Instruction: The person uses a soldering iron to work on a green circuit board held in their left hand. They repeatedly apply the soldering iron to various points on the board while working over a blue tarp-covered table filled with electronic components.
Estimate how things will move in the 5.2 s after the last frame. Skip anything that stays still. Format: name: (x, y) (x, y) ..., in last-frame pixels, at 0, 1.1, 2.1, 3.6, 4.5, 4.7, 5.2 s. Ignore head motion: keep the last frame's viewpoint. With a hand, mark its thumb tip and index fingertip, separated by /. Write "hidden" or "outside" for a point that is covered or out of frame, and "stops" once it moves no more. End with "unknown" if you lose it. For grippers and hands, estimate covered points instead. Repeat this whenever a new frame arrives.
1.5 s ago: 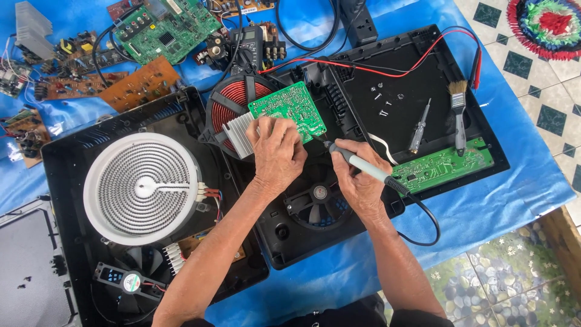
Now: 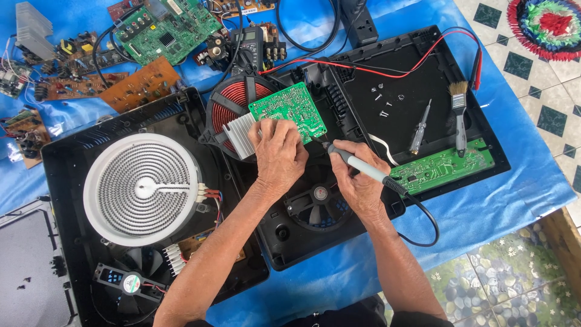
right hand: (335, 149)/(335, 144) (336, 148)/(337, 141) (334, 148)/(339, 142) (341, 147)/(345, 141) (340, 148)/(342, 144) (341, 147)/(342, 143) (344, 145)/(347, 139)

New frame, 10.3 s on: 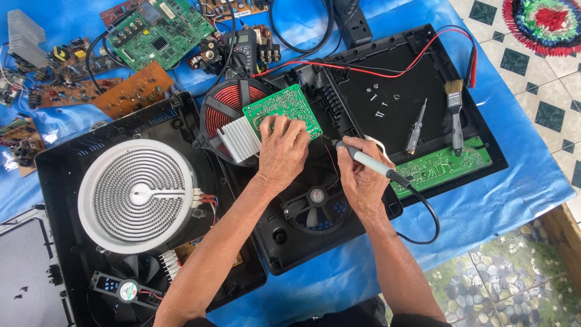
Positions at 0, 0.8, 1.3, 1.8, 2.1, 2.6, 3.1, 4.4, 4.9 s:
grey soldering iron: (366, 160) (365, 160) (362, 159) (361, 159) (359, 159) (358, 161) (359, 161) (355, 166) (354, 167)
left hand: (303, 138)/(302, 142) (301, 136)/(301, 140) (300, 133)/(299, 139) (298, 133)/(297, 139) (298, 134)/(296, 139) (297, 135)/(296, 139) (297, 134)/(296, 140) (288, 145)/(285, 150) (291, 143)/(288, 149)
right hand: (342, 143)/(343, 139) (342, 144)/(343, 137) (338, 144)/(341, 136) (338, 145)/(341, 136) (337, 146)/(340, 137) (335, 147)/(338, 139) (335, 147)/(337, 140) (330, 153)/(331, 146) (330, 152)/(332, 150)

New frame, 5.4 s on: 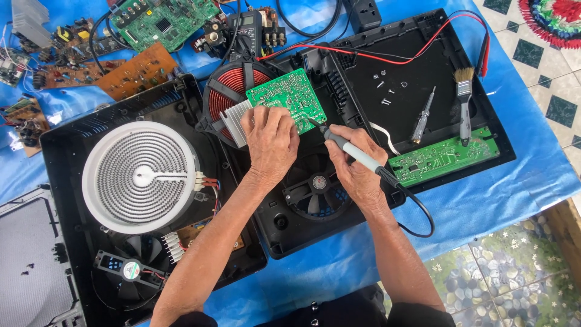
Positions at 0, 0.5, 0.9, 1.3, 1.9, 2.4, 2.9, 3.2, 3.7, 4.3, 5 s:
grey soldering iron: (356, 153) (355, 153) (355, 152) (353, 152) (351, 155) (348, 155) (347, 156) (344, 156) (344, 154) (335, 137) (350, 131)
left hand: (289, 125)/(288, 131) (291, 125)/(289, 130) (291, 125)/(290, 131) (290, 126)/(289, 131) (288, 126)/(287, 130) (285, 123)/(284, 130) (285, 124)/(283, 129) (288, 124)/(285, 125) (283, 122)/(281, 125) (279, 121)/(278, 121) (274, 117)/(268, 125)
right hand: (330, 138)/(333, 133) (327, 139)/(331, 131) (328, 139)/(332, 129) (325, 139)/(329, 127) (323, 142)/(326, 130) (321, 141)/(323, 127) (319, 142)/(321, 129) (315, 144)/(316, 131) (316, 143)/(318, 129) (308, 128)/(308, 118) (318, 120)/(322, 111)

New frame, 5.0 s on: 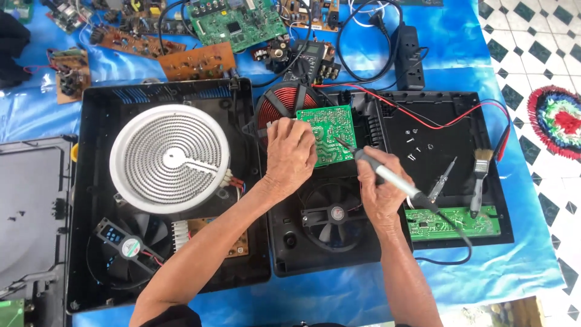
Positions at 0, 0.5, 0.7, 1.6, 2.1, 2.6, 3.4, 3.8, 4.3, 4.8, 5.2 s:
grey soldering iron: (389, 175) (391, 174) (380, 176) (379, 177) (375, 179) (367, 191) (354, 215) (373, 212) (376, 223) (356, 188) (352, 191)
left hand: (317, 141)/(308, 146) (319, 137)/(312, 146) (319, 139)/(312, 145) (315, 141)/(312, 144) (310, 140)/(307, 141) (308, 141)/(305, 140) (307, 141)/(305, 134) (304, 140)/(303, 139) (302, 137)/(300, 139) (306, 135)/(304, 134) (308, 135)/(305, 134)
right hand: (362, 157)/(367, 150) (363, 156)/(366, 150) (354, 160)/(359, 152) (355, 161)/(359, 152) (352, 163)/(356, 155) (344, 166)/(351, 161) (324, 202)/(334, 181) (349, 203)/(356, 183) (354, 198)/(355, 194) (333, 172)/(336, 161) (331, 176)/(335, 162)

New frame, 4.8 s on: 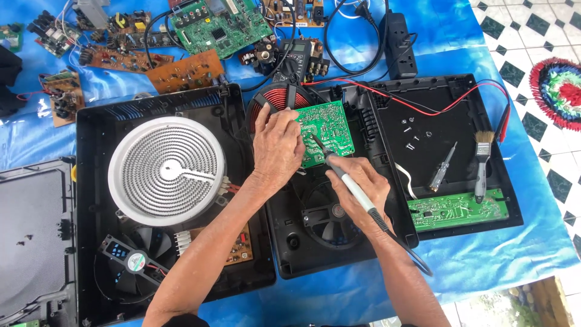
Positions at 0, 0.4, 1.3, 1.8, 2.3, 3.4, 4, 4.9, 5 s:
right hand: (327, 170)/(328, 159) (325, 175)/(328, 160) (330, 171)/(328, 160) (328, 173)/(328, 160) (325, 175)/(326, 161) (324, 177)/(324, 162) (322, 178)/(323, 164) (336, 165)/(343, 159) (338, 165)/(344, 158)

